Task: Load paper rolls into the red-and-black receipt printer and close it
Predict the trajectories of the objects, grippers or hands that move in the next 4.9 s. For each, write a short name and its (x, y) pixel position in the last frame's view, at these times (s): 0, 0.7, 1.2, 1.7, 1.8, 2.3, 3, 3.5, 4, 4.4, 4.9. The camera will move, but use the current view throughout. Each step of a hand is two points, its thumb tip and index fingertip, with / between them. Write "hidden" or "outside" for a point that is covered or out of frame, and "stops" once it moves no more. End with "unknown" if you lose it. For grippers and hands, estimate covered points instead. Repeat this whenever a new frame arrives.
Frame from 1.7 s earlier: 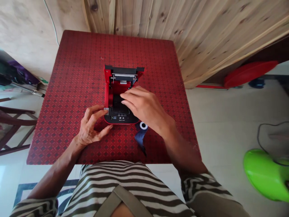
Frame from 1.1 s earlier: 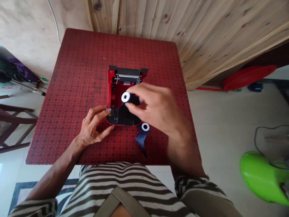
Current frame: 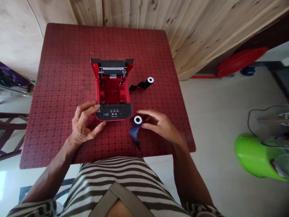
black paper roll with white core: (137, 121) (111, 94) stops
left hand: (105, 121)/(99, 107) (106, 122)/(99, 108) (105, 122)/(99, 107) (100, 101)/(91, 74) (104, 82)/(96, 51) (112, 128)/(113, 98) (112, 126)/(109, 99) (107, 121)/(100, 108) stops
right hand: (141, 122)/(137, 113) (113, 92)/(107, 94) (113, 94)/(109, 95) (118, 109)/(109, 110) (117, 108)/(112, 112) (120, 111)/(112, 113) (133, 103)/(130, 99) (130, 103)/(126, 103) (129, 103)/(126, 105) (129, 104)/(125, 103) (116, 95)/(112, 97)

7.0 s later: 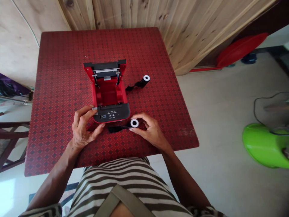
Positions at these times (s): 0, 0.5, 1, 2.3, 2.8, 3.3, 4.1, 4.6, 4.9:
red-and-black receipt printer: (109, 94) (110, 95) (111, 94) (112, 94) (108, 94) (111, 99) stops
black paper roll with white core: (144, 81) (145, 81) (164, 98) (108, 100) stops
left hand: (104, 122)/(97, 109) (104, 123)/(96, 110) (105, 124)/(97, 110) (105, 124)/(97, 110) (104, 86)/(84, 46) (109, 130)/(108, 102) (109, 127)/(97, 104) (106, 123)/(97, 111) (106, 123)/(97, 110)
right hand: (129, 128)/(131, 121) (143, 86)/(147, 75) (160, 115)/(140, 90) (106, 110)/(103, 109) (111, 106)/(107, 112) (112, 112)/(104, 115) (134, 90)/(129, 91) (124, 97)/(122, 100) (125, 98)/(121, 99)

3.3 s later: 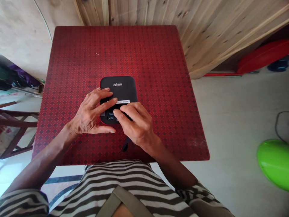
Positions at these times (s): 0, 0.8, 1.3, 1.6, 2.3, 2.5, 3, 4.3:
black paper roll with white core: (117, 100) (117, 100) (117, 100) (117, 100) (117, 100) (117, 100) (118, 97) (148, 85)
left hand: (115, 132)/(116, 102) (114, 129)/(105, 104) (112, 124)/(105, 111) stops
right hand: (120, 114)/(111, 116) (146, 93)/(139, 93) (133, 98)/(130, 101) (133, 99)/(129, 100) (131, 99)/(129, 101) (139, 95)/(136, 94) (116, 95)/(114, 99) (156, 98)/(158, 89)

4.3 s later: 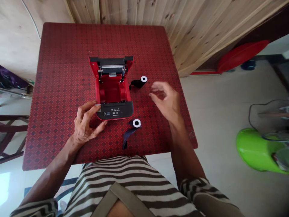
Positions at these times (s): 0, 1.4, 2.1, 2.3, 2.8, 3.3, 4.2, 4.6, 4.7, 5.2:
red-and-black receipt printer: (113, 91) (115, 91) (114, 91) (115, 91) (113, 92) (114, 96) (114, 97) stops
black paper roll with white core: (135, 124) (110, 96) stops
left hand: (106, 121)/(99, 106) (107, 122)/(100, 106) (106, 122)/(100, 107) (107, 123)/(100, 107) (98, 82)/(85, 47) (110, 125)/(112, 96) (113, 125)/(106, 98) (108, 121)/(101, 108) (108, 121)/(101, 107) (108, 122)/(99, 105)
right hand: (149, 94)/(150, 85) (114, 92)/(108, 91) (115, 93)/(108, 93) (120, 95)/(103, 94) (115, 105)/(112, 109) (118, 111)/(112, 113) (137, 101)/(133, 98) (132, 102)/(126, 100) stops

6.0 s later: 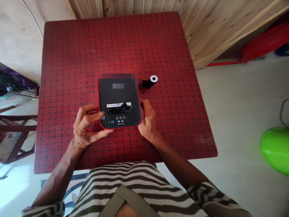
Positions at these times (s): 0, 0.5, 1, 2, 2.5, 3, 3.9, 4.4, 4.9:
red-and-black receipt printer: (119, 102) (119, 96) (121, 96) (117, 95) (118, 95) (119, 95) (121, 94) (119, 96) (118, 101)
black paper roll with white core: (151, 81) (151, 81) (151, 81) (151, 81) (151, 81) (200, 138) (119, 97) (116, 103) (116, 103)
black paper roll with white core: (117, 100) (117, 100) (118, 98) (136, 133) stops
left hand: (112, 128)/(103, 115) (112, 128)/(102, 114) (112, 128)/(103, 113) (112, 127)/(103, 112) (112, 128)/(103, 112) (113, 128)/(103, 112) (112, 129)/(103, 112) (109, 132)/(98, 111) (112, 95)/(110, 63)
right hand: (139, 106)/(133, 105) (143, 100)/(138, 98) (115, 94)/(112, 98) (135, 137)/(131, 129) (148, 89)/(153, 75) (191, 148)/(157, 114) (120, 98)/(115, 98) (115, 121)/(111, 111) (125, 116)/(119, 120)

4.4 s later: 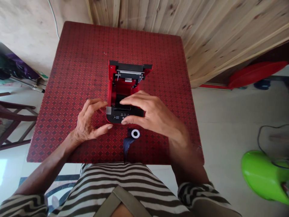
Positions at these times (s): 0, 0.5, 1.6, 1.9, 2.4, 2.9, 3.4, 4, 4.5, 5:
red-and-black receipt printer: (126, 95) (126, 99) (126, 100) (125, 101) (125, 101) (125, 100) (125, 97) (126, 95) stops
black paper roll with white core: (123, 101) (123, 101) (123, 101) (123, 101) (123, 101) (123, 101) (123, 101) (123, 97) (148, 92) (153, 88)
left hand: (113, 125)/(108, 104) (126, 90)/(125, 64) (119, 127)/(117, 102) (116, 125)/(111, 110) (116, 123)/(111, 108) (116, 123)/(109, 109) stops
right hand: (122, 116)/(119, 106) (130, 112)/(124, 116) (149, 100)/(144, 100) (138, 100)/(134, 102) (138, 102)/(136, 105) (138, 102)/(136, 105) (136, 102)/(133, 103) (119, 98)/(119, 98) (143, 94)/(145, 89) (147, 90)/(152, 86)

